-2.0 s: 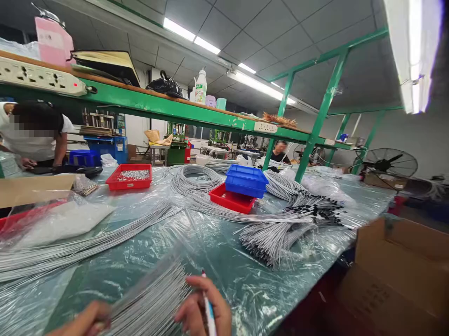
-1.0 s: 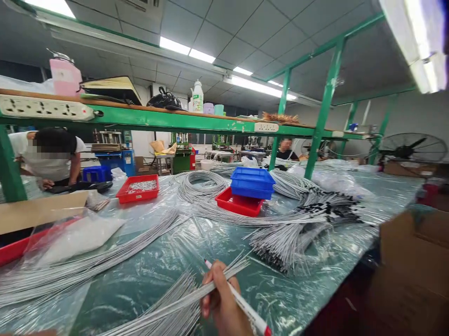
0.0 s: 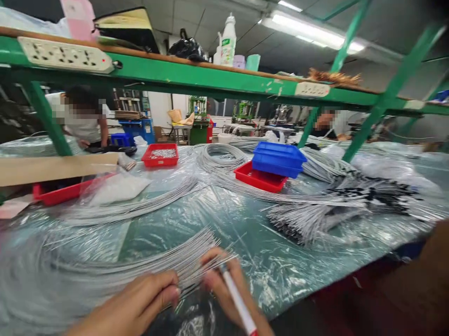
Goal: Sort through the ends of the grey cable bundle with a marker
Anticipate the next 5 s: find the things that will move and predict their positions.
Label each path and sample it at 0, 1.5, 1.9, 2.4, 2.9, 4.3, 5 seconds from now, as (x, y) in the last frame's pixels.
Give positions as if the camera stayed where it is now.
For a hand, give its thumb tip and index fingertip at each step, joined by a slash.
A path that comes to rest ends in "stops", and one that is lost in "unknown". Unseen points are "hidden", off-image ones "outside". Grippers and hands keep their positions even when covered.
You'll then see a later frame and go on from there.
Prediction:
white marker with red end: (237, 299) hidden (238, 303) (237, 301) (238, 300) (237, 299) (229, 295)
small bunch of grey cables: (126, 289) outside (104, 324) (107, 327) (110, 325) (109, 332) (116, 335)
left hand: (172, 298)/(177, 291) (194, 281)/(190, 287) (196, 276)/(189, 288) (197, 281)/(193, 292) (195, 275)/(196, 282) (195, 280)/(189, 287) (198, 283)/(192, 305)

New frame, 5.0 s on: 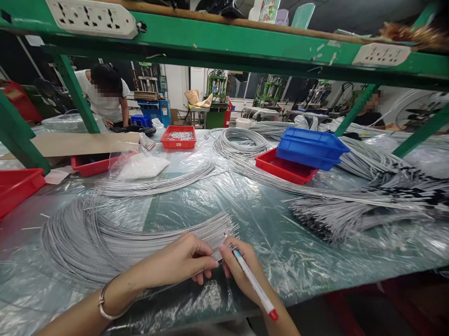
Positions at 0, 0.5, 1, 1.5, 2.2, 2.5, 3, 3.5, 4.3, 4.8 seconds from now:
white marker with red end: (251, 278) (246, 286) (261, 294) (264, 295) (261, 295) (249, 300) (262, 295) (267, 295) (282, 321) (278, 321)
small bunch of grey cables: (147, 292) (154, 280) (150, 276) (140, 266) (140, 278) (148, 282) (148, 284) (150, 283) (163, 293) (161, 294)
left hand: (220, 262)/(214, 280) (221, 257)/(210, 271) (221, 268)/(211, 285) (224, 270)/(220, 283) (227, 265)/(218, 281) (227, 256)/(219, 272) (232, 256)/(223, 276) (232, 263)/(223, 281) (243, 289)/(217, 297) (238, 288)/(218, 296)
right hand: (217, 244)/(224, 262) (230, 251)/(223, 229) (227, 257)/(231, 277) (226, 258)/(236, 280) (229, 258)/(230, 261) (228, 266)/(233, 236) (230, 258)/(227, 261) (234, 258)/(238, 272) (250, 275)/(251, 302) (246, 277)/(245, 297)

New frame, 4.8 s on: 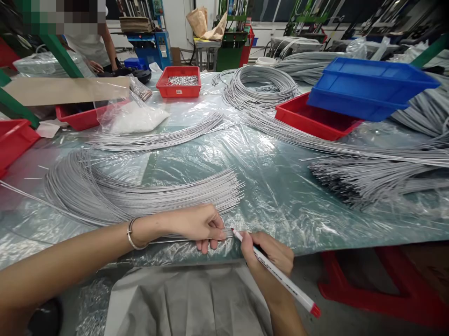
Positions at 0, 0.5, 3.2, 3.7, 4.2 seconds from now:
white marker with red end: (276, 272) (281, 275) (271, 207) (286, 191) (282, 186)
small bunch of grey cables: (158, 241) (157, 241) hidden (131, 104) (143, 135)
right hand: (247, 232)/(243, 248) (249, 233)/(250, 257) (245, 182)/(238, 196) (260, 165)/(253, 182) (257, 166)/(254, 183)

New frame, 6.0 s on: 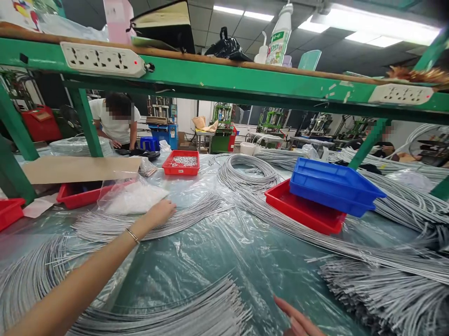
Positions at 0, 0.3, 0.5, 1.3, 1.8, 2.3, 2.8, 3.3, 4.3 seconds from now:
left hand: (177, 207)/(175, 210) (174, 271)/(168, 272) (154, 335)/(154, 326) (167, 307)/(156, 331) outside outside outside outside outside

